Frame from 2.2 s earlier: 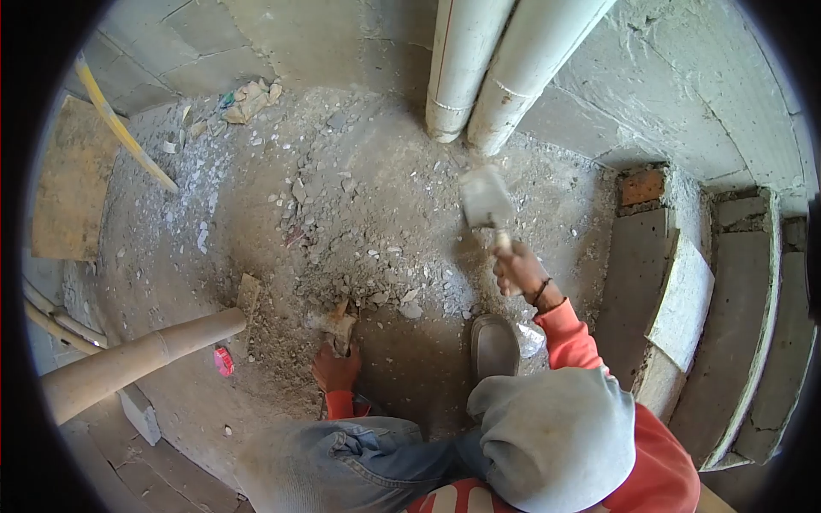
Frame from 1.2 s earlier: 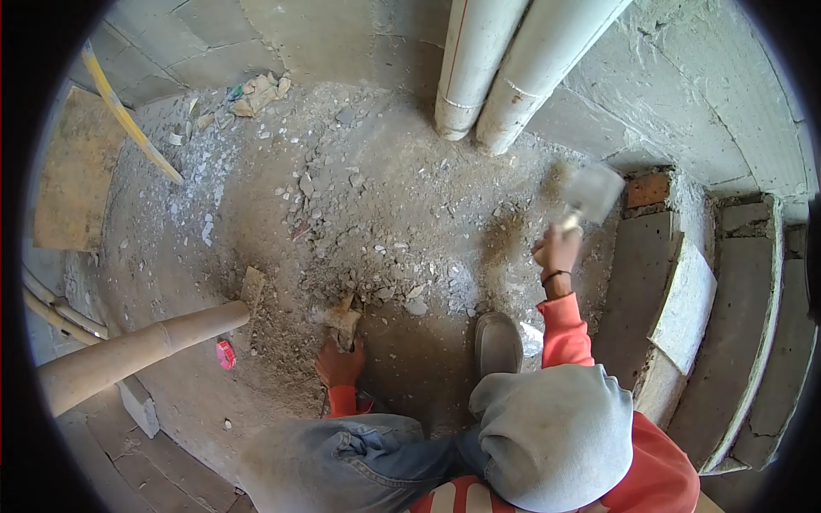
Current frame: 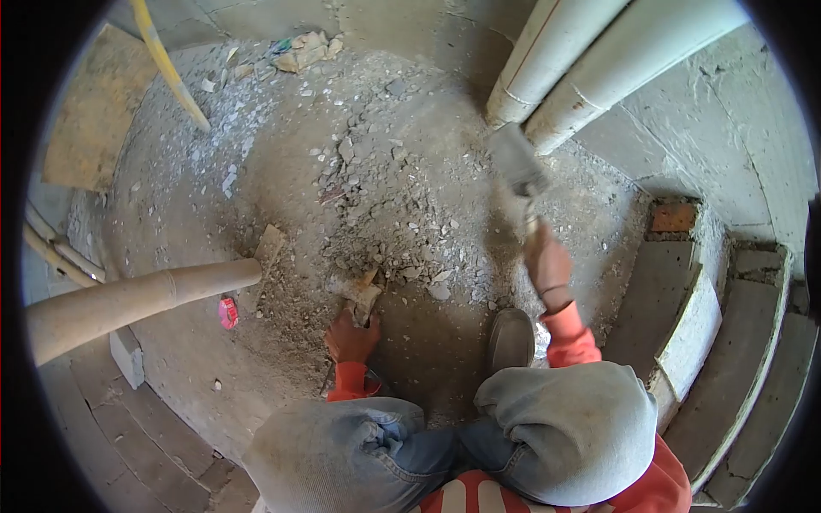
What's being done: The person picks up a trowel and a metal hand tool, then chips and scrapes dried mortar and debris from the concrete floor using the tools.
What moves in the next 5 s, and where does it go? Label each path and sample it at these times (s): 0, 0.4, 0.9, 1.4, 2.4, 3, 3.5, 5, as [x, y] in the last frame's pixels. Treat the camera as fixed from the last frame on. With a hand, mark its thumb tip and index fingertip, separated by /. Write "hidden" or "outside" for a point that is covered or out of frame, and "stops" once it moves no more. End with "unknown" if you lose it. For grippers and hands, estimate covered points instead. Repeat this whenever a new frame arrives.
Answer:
square-bladed trowel with wooden handle: [522, 177] [478, 209] [601, 295] [604, 335] [600, 383] [567, 339] [520, 330] [426, 95]
metal hatchet-like chipping tool: [358, 301] [360, 300] [359, 300] [359, 299] [355, 296] [359, 302] [358, 301] [294, 289]
left hand: [372, 313]/[349, 310] [373, 316]/[352, 306] [374, 313]/[351, 307] [374, 320]/[351, 307] [373, 319]/[350, 305] [370, 319]/[351, 305] [372, 319]/[352, 307] [300, 284]/[306, 298]
right hand: [528, 237]/[541, 222] [500, 268]/[504, 239] [573, 325]/[590, 320] [577, 371]/[588, 368] [565, 405]/[582, 402] [538, 377]/[552, 371] [502, 381]/[514, 361] [432, 143]/[438, 120]

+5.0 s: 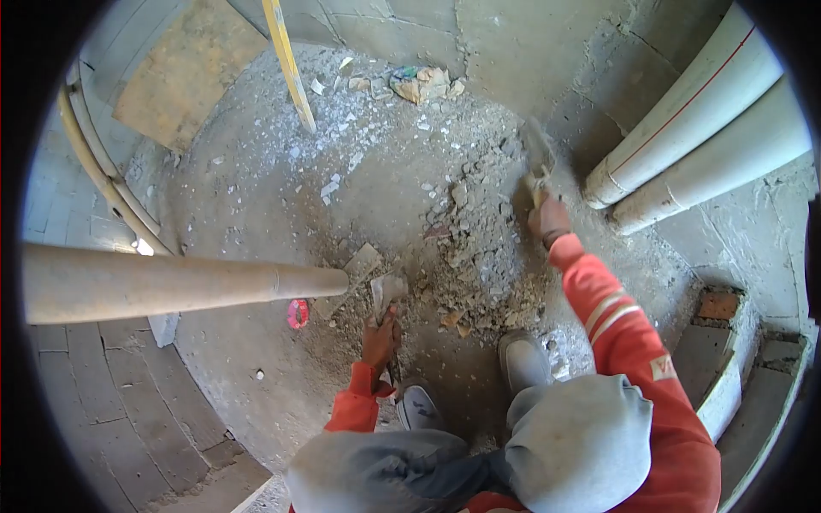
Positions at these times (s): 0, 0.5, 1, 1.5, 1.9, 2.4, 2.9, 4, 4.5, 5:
square-bladed trowel with wooden handle: [538, 160] [482, 225] [440, 249] [412, 290] [386, 285] [397, 284] stops
metal hatchet-like chipping tool: [386, 312] [413, 275] [444, 311] [433, 298] [500, 201] [532, 98] [653, 12] [517, 132] [553, 136] outside
left hand: [394, 308]/[396, 323] [400, 271]/[421, 271] [412, 257]/[456, 255] [428, 314]/[437, 310] [405, 324]/[400, 309] [418, 328]/[408, 324] stops
right hand: [535, 206]/[543, 186] [474, 295]/[481, 271] [449, 318]/[444, 300] [427, 320]/[430, 316] [512, 244]/[522, 229] [531, 146]/[533, 145] [581, 27]/[589, 71] [520, 175]/[538, 189] [533, 180]/[542, 176] outside/[572, 31]

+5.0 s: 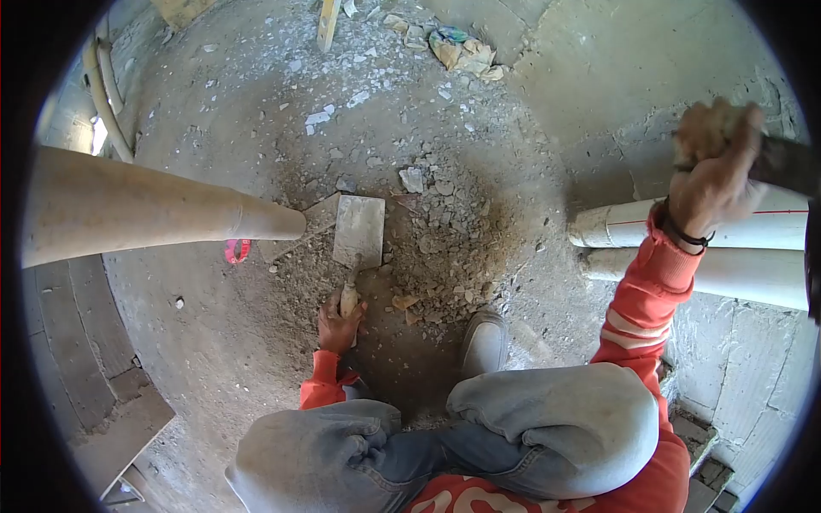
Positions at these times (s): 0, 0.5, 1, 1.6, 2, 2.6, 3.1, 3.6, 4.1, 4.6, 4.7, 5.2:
square-bladed trowel with wooden handle: [357, 249] [356, 250] [356, 249] [356, 250] [357, 249] [358, 250] [356, 251] [361, 247] [356, 202] [373, 164] [367, 173] [367, 175]
metal hatchet-like chipping tool: [780, 162] [584, 87] [522, 157] [549, 130] [699, 62] [593, 97] [535, 157] [677, 167] [690, 126] [533, 129] [628, 93] [524, 133]
left hand: [365, 305]/[357, 297] [365, 307]/[358, 297] [362, 302]/[355, 295] [362, 302]/[354, 297] [364, 304]/[357, 296] [366, 309]/[357, 297] [363, 305]/[356, 298] [365, 292]/[363, 297] [363, 244]/[348, 249] [376, 210]/[350, 193] [368, 222]/[340, 207] [366, 220]/[336, 213]
right hand: [731, 102]/[715, 144] [551, 136]/[573, 168] [523, 187]/[537, 200] [533, 155]/[543, 163] [663, 92]/[656, 116] [565, 147]/[575, 177] [533, 191]/[544, 210] [592, 152]/[590, 160] [633, 148]/[624, 170] [525, 172]/[525, 184] [601, 140]/[587, 158] [510, 168]/[511, 190]

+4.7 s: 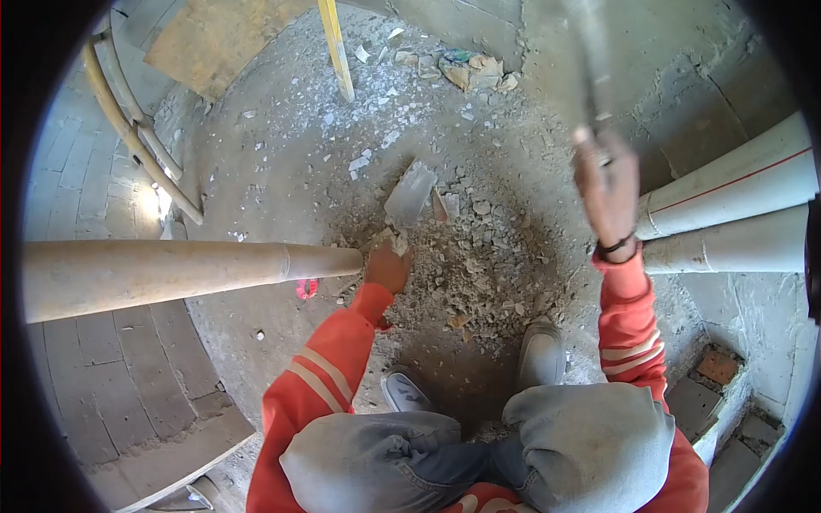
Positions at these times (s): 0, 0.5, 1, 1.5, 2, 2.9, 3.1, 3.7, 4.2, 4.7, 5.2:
metal hatchet-like chipping tool: [595, 67] [545, 137] [568, 116] [713, 65] [542, 51] [747, 106] [562, 139] [577, 115] [760, 105] [574, 155] [664, 167]
right hand: [580, 129]/[580, 152] [539, 175]/[548, 197] [556, 147]/[561, 144] [625, 62]/[613, 71] [554, 123]/[563, 137] [641, 101]/[615, 121] [556, 175]/[563, 182] [572, 145]/[571, 161] [661, 86]/[656, 113] [577, 187]/[594, 194] [608, 192]/[611, 188]

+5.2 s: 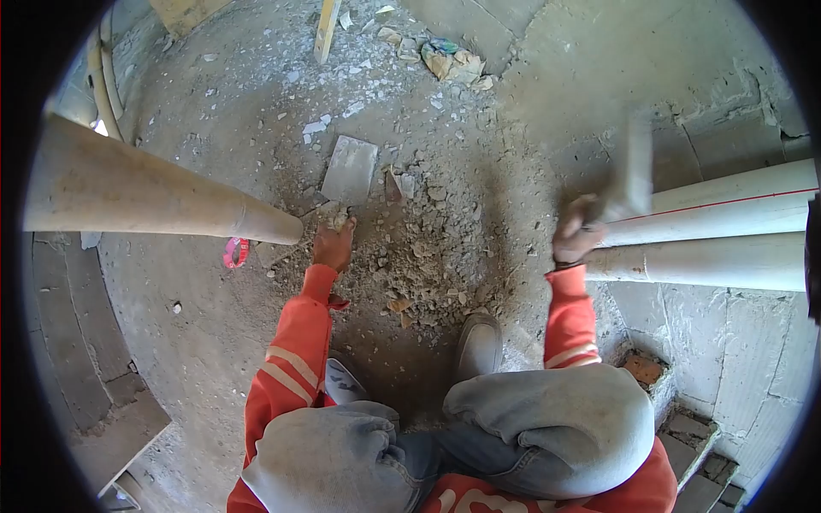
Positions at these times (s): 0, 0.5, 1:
metal hatchet-like chipping tool: [629, 186] [706, 148] [571, 145]
right hand: [574, 198]/[576, 195] [630, 169]/[617, 192] [547, 187]/[557, 211]

